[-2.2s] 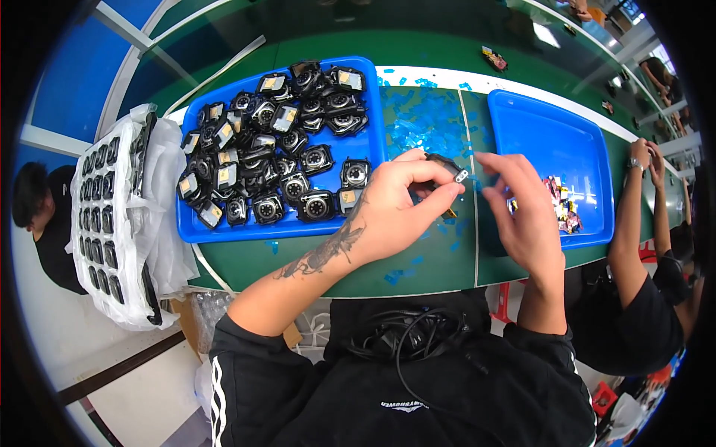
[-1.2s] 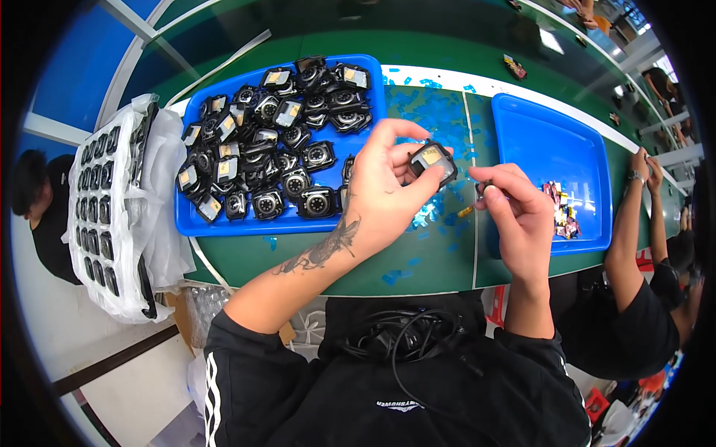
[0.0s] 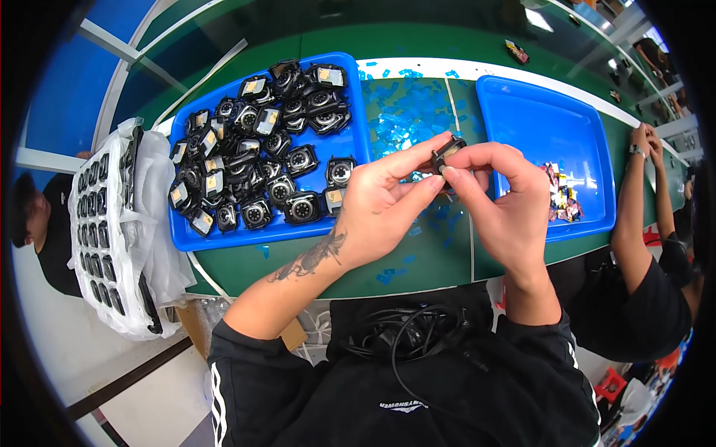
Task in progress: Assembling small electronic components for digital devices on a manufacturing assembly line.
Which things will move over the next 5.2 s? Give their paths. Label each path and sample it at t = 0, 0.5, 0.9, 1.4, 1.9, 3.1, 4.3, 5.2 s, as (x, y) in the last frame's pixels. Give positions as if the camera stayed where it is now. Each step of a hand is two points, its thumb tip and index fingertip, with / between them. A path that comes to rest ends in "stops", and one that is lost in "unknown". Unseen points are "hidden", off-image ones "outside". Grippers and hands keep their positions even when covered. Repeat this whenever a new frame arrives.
black smartwatch casing: (449, 154) (455, 163) (436, 142) (444, 173) (445, 179) (449, 158) (519, 57) (519, 57)
black smartwatch casing: (301, 160) (301, 160) (301, 160) (301, 160) (301, 160) (301, 160) (412, 167) (448, 180)
red circuit board with battery: (450, 192) (452, 202) (453, 179) (455, 198) (455, 199) (460, 180) (518, 53) (518, 53)
left hand: (437, 182)/(443, 135) (438, 186)/(448, 138) (424, 156)/(427, 113) (433, 197)/(451, 180) (440, 204)/(450, 191) (440, 183)/(445, 124) (416, 163)/(425, 149) (440, 181)/(450, 138)
right hand: (451, 172)/(456, 167) (453, 178)/(468, 174) (458, 196)/(466, 171) (468, 192)/(468, 182) (459, 198)/(465, 179) (451, 178)/(469, 126) (539, 208)/(539, 192) (443, 200)/(454, 171)

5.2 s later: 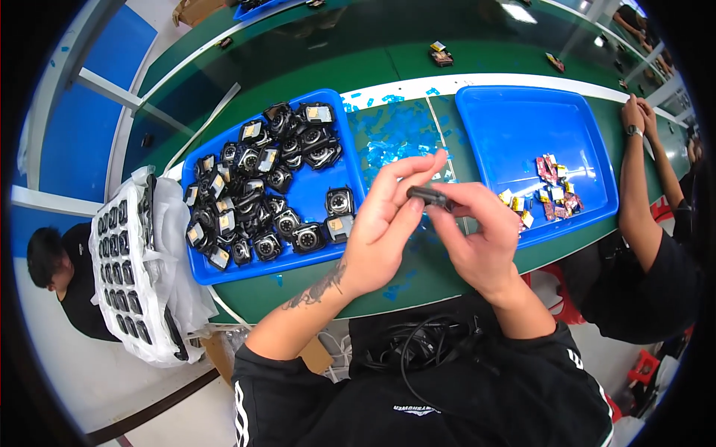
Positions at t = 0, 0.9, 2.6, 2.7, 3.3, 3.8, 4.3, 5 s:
black smartwatch casing: (430, 198) (449, 218) (449, 218) (448, 217) (452, 236) (433, 255) (407, 197) (429, 186)
left hand: (423, 200)/(428, 158) (444, 227)/(451, 217) (430, 204)/(453, 215) (427, 200)/(453, 214) (448, 253)/(456, 210) (447, 269)/(452, 236) (400, 184)/(418, 184) (454, 234)/(457, 202)
right hand: (432, 216)/(436, 188) (463, 211)/(455, 194) (460, 224)/(459, 183) (461, 222)/(458, 183) (469, 211)/(443, 204) (456, 226)/(421, 233) (541, 199)/(540, 187) (506, 200)/(507, 190)

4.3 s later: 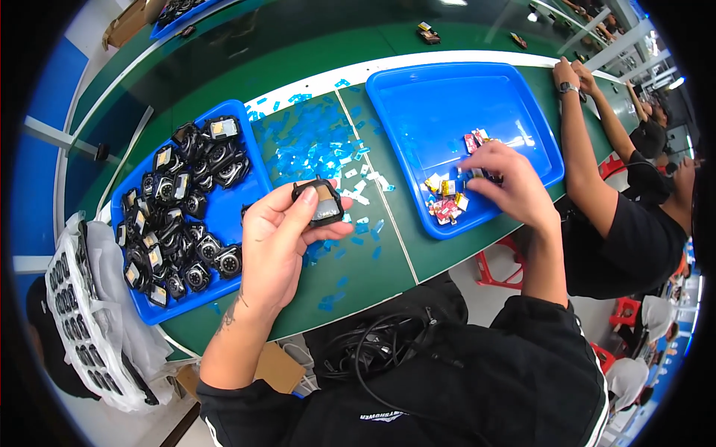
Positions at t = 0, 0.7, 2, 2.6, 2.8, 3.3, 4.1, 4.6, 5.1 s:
black smartwatch casing: (318, 203) (337, 188) (322, 184) (336, 183) (335, 184) (348, 194) (334, 186) (339, 196) (345, 212)
red circuit board with battery: hidden (418, 236) (354, 209) (343, 230) (345, 231) (343, 233) (360, 218) (363, 219) (361, 206)
left hand: (309, 190)/(331, 186) (377, 233)/(376, 198) (340, 199)/(354, 175) (339, 203)/(343, 162) (341, 205)/(348, 164) (343, 208)/(355, 176) (346, 219)/(361, 184) (354, 228)/(362, 204) (357, 216)/(364, 188)
right hand: (477, 177)/(473, 164) (432, 187)/(431, 176) (398, 191)/(390, 177) (357, 196)/(352, 183) (355, 196)/(348, 187) (361, 197)/(372, 183) (385, 198)/(377, 189) (384, 210)/(379, 199) (372, 209)/(377, 181)

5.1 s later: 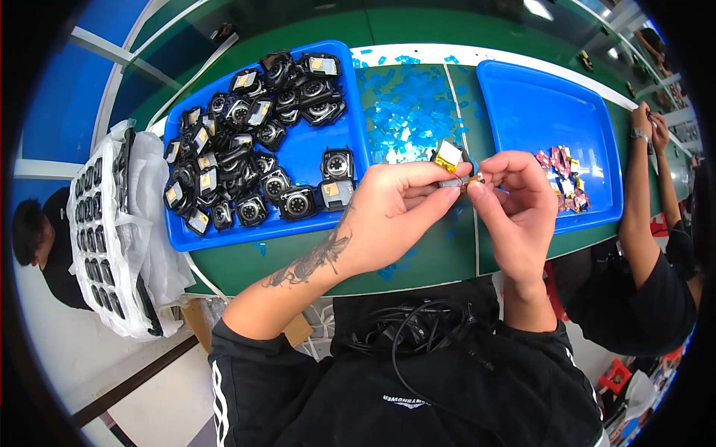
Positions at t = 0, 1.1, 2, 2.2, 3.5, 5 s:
black smartwatch casing: (450, 182) (443, 162) (513, 31) stops
black smartwatch casing: (337, 164) (337, 164) (391, 132) (414, 140) (442, 180) (437, 181)
red circuit board with battery: (468, 181) (452, 156) (511, 28) stops
red circuit board with battery: hidden hidden hidden hidden (495, 222) (466, 206)
left hand: (454, 191)/(465, 166) (445, 180)/(437, 129) (398, 152)/(399, 146) (416, 168)/(419, 165) (470, 227)/(467, 213) (451, 209)/(452, 195)
right hand: (467, 188)/(481, 163) (460, 174)/(467, 129) (421, 131)/(405, 132) (435, 154)/(428, 138) (518, 239)/(520, 225) (477, 185)/(471, 201)

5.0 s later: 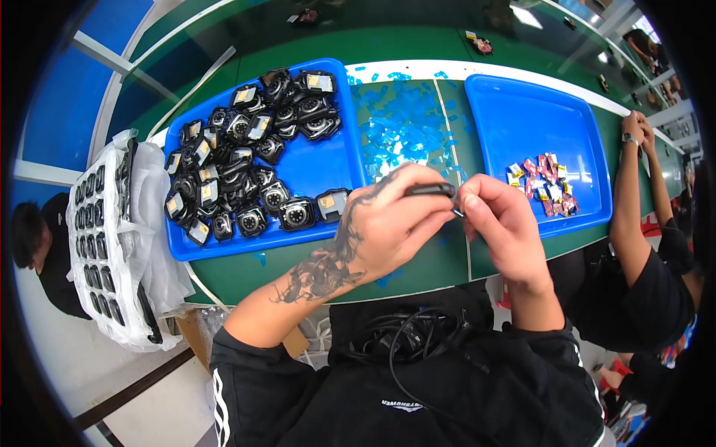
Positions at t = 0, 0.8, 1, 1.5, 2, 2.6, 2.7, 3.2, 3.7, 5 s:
black smartwatch casing: (430, 191) (425, 169) (424, 164) (427, 164) (445, 157) (446, 163) (448, 164) (448, 180) (442, 180) (436, 179)
red circuit board with battery: (458, 213) (450, 200) (438, 191) (434, 205) (448, 207) (450, 211) (453, 211) (462, 190) (465, 208) (429, 187)
left hand: (444, 217)/(444, 204) (439, 191)/(445, 175) (423, 181)/(427, 134) (425, 176)/(431, 137) (431, 186)/(438, 140) (431, 190)/(441, 141) (429, 192)/(443, 147) (431, 189)/(450, 139) (435, 212)/(446, 196) (438, 198)/(444, 148)
right hand: (467, 193)/(462, 209) (459, 194)/(458, 179) (461, 185)/(454, 167) (446, 184)/(448, 168) (449, 183)/(451, 169) (447, 183)/(452, 175) (445, 184)/(458, 175) (465, 196)/(475, 171) (478, 197)/(474, 193) (449, 193)/(464, 148)

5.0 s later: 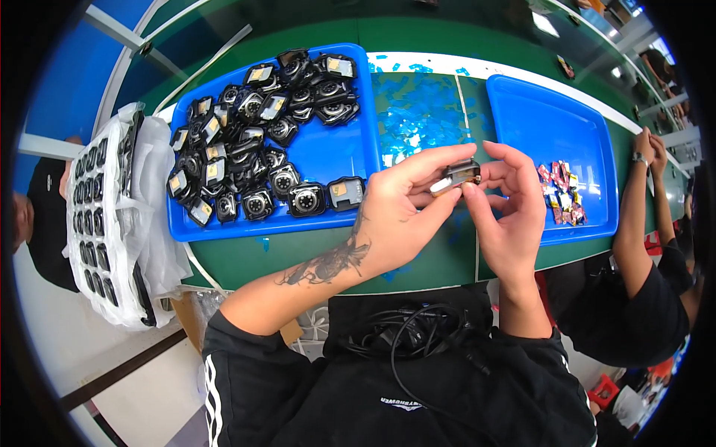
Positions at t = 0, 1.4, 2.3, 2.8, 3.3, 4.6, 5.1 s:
black smartwatch casing: (462, 173) (471, 25) stops
black smartwatch casing: hidden (382, 128) (433, 152) (432, 155) (437, 167) (439, 168) (448, 182)
red circuit board with battery: (456, 180) (468, 21) stops
red circuit board with battery: hidden (542, 182) (474, 199) (467, 192) (461, 198) (460, 201) (468, 208)
left hand: (454, 194)/(465, 144) (381, 111)/(394, 100) (463, 209)/(460, 190) (458, 206)/(454, 196) (452, 207)/(448, 198) (457, 212)/(452, 203) (449, 211)/(454, 200)
right hand: (464, 190)/(484, 146) (546, 187)/(549, 176) (480, 206)/(484, 192) (465, 205)/(474, 192) (470, 194)/(471, 190) (479, 199)/(476, 194) (475, 201)/(473, 203)

